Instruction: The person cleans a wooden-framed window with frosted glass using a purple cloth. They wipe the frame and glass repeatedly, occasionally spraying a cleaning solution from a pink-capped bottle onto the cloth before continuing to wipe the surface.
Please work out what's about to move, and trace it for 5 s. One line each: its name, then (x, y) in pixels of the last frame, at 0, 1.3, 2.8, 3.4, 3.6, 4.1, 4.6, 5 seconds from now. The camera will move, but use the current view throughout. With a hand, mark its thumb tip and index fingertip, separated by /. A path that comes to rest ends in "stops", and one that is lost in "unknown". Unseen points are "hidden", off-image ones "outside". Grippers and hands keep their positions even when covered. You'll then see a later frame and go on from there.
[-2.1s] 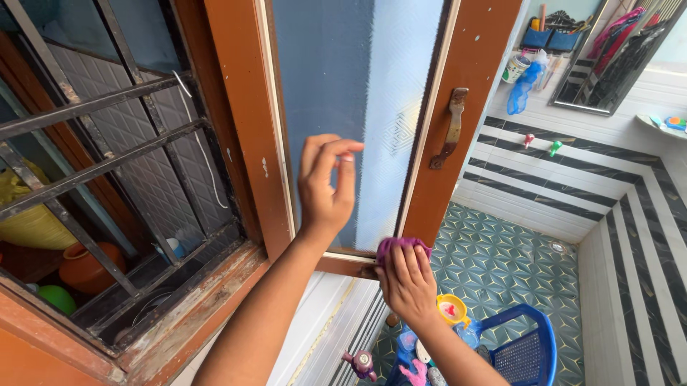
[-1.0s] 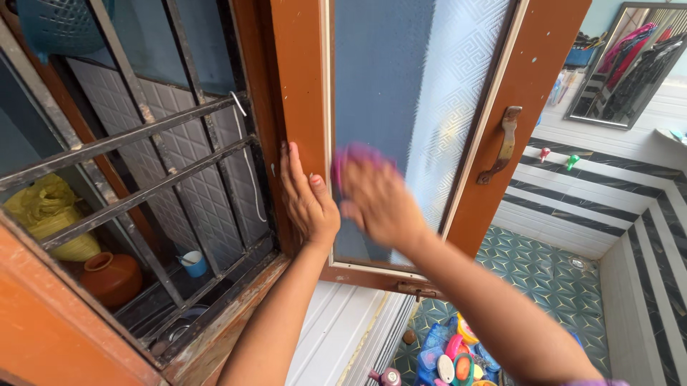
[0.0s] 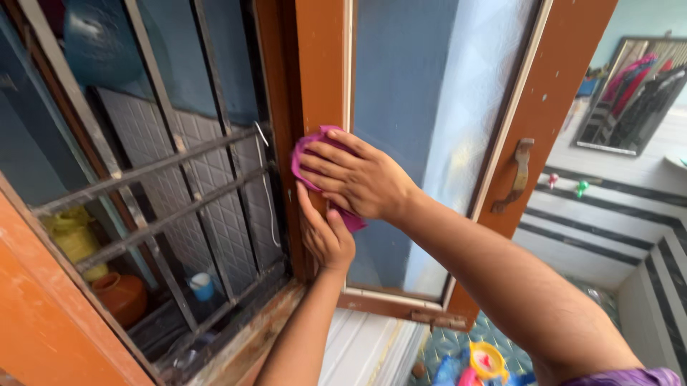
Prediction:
purple cloth: (320, 166) outside (333, 229) (352, 324) (386, 333) outside outside outside
left hand: (333, 210)/(300, 183) (350, 210)/(313, 188) (268, 230)/(265, 210) (332, 257)/(306, 232) (336, 269)/(311, 241) (333, 348)/(325, 325) outside outside
right hand: (327, 196)/(307, 164) outside (318, 264)/(318, 228) (365, 346)/(342, 320) (403, 361)/(374, 334) outside/(389, 375) outside outside

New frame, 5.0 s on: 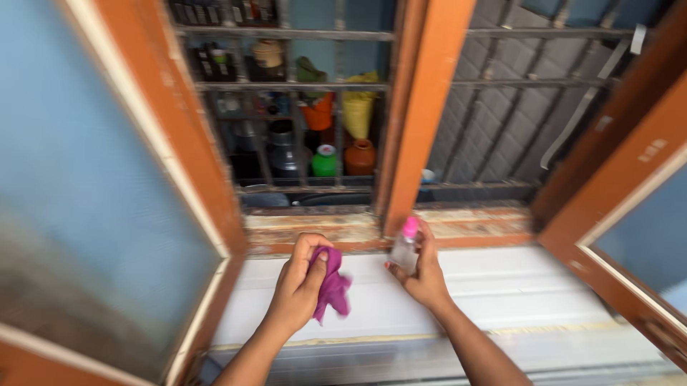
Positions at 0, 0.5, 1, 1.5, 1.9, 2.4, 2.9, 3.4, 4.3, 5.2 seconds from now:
purple cloth: (331, 283) outside outside outside outside (289, 341) (332, 328) (298, 322) (222, 327) (139, 24)
clear spray bottle with pink cap: (406, 246) (323, 220) (212, 136) (172, 290) (258, 267) (420, 267) (449, 301) stops
left hand: (326, 255)/(329, 251) outside outside outside outside (262, 346)/(267, 320) (347, 300)/(347, 293) (272, 301)/(264, 291) (215, 343)/(206, 280) unknown
right hand: (394, 261)/(420, 223) (315, 245)/(320, 173) (182, 165)/outside (182, 316)/(134, 242) (253, 282)/(243, 234) (404, 277)/(416, 249) (385, 320)/(406, 264) (339, 314)/(331, 306) (262, 314)/(232, 325) (113, 94)/(115, 17)

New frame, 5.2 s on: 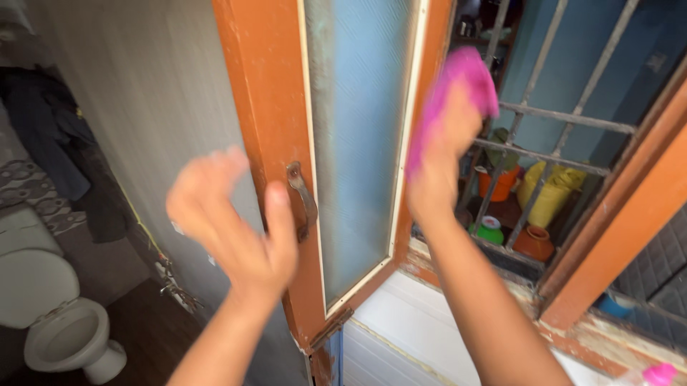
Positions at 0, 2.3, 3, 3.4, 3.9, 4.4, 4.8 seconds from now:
purple cloth: (456, 96) hidden outside (476, 174) (424, 231) (451, 229) outside
left hand: (283, 189)/(243, 162) (234, 111)/(249, 126) (256, 114)/(214, 97) (460, 149)/(422, 101) (438, 156)/(405, 161) (427, 122)/(378, 151) (219, 34)/(225, 10)
right hand: (429, 128)/(440, 91) outside outside (460, 113)/(433, 62) (453, 155)/(450, 123) (457, 192)/(438, 187) (391, 57)/(403, 11)

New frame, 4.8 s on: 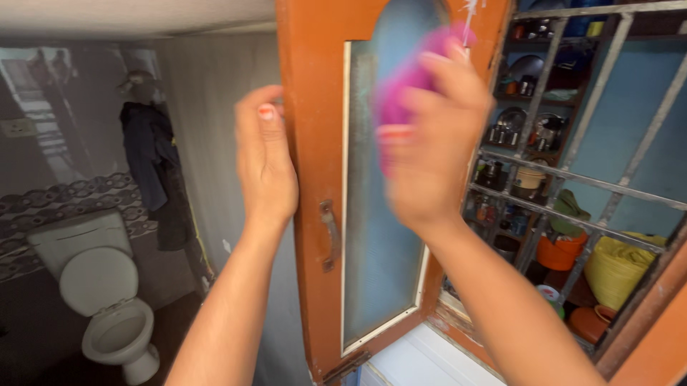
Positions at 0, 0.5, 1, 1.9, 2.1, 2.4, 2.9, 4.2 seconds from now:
purple cloth: (410, 91) (308, 129) outside outside outside outside (449, 151) (381, 33)
left hand: (279, 111)/(289, 91) (237, 131)/(306, 105) (265, 134)/(292, 105) (257, 142)/(275, 109) (257, 139)/(276, 109) (271, 146)/(276, 110) (305, 147)/(283, 118) (302, 149)/(283, 116)
right hand: (392, 129)/(405, 98) (291, 180)/(296, 126) outside outside outside (450, 11)/outside (421, 169)/(453, 140) (345, 98)/(357, 27)

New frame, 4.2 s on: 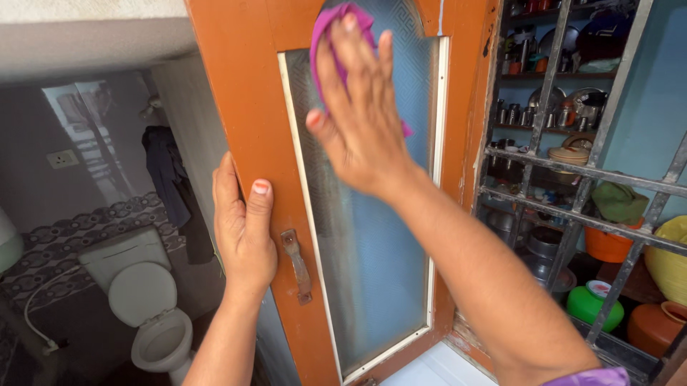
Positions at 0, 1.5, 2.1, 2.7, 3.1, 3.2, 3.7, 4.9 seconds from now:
purple cloth: (341, 48) (297, 147) (308, 112) (348, 332) (266, 152) (275, 154) (316, 291) (339, 292)
left hand: (262, 181)/(248, 145) (266, 187)/(252, 151) (279, 188)/(267, 153) (278, 195)/(273, 159) (246, 208)/(311, 192) (244, 210)/(307, 189) (251, 217)/(319, 198) (286, 224)/(325, 202)
right hand: (309, 122)/(316, 45) (306, 126)/(295, 111) (319, 110)/(307, 96) (362, 324)/(351, 316) (262, 168)/(283, 97) (251, 177)/(282, 101) (295, 298)/(321, 242) (346, 288)/(350, 251)

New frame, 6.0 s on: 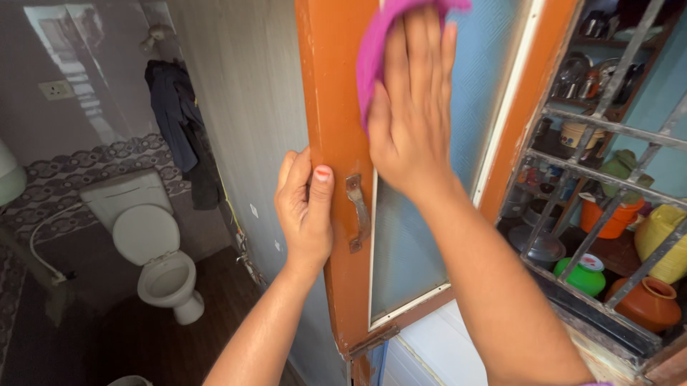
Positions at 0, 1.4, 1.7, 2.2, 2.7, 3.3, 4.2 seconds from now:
purple cloth: (384, 43) (411, 182) (433, 45) outside (497, 24) (439, 264) (406, 182)
left hand: (328, 168)/(330, 147) (319, 158)/(330, 156) (317, 158)/(327, 161) (313, 162)/(328, 156) (315, 163)/(326, 153) (316, 165)/(322, 149) (316, 169)/(325, 155)
right hand: (382, 94)/(399, 34) (405, 201)/(408, 174) (403, 94)/(437, 40) (415, 21)/outside (478, 67)/(498, 40) (424, 281)/(444, 266) (375, 225)/(393, 187)

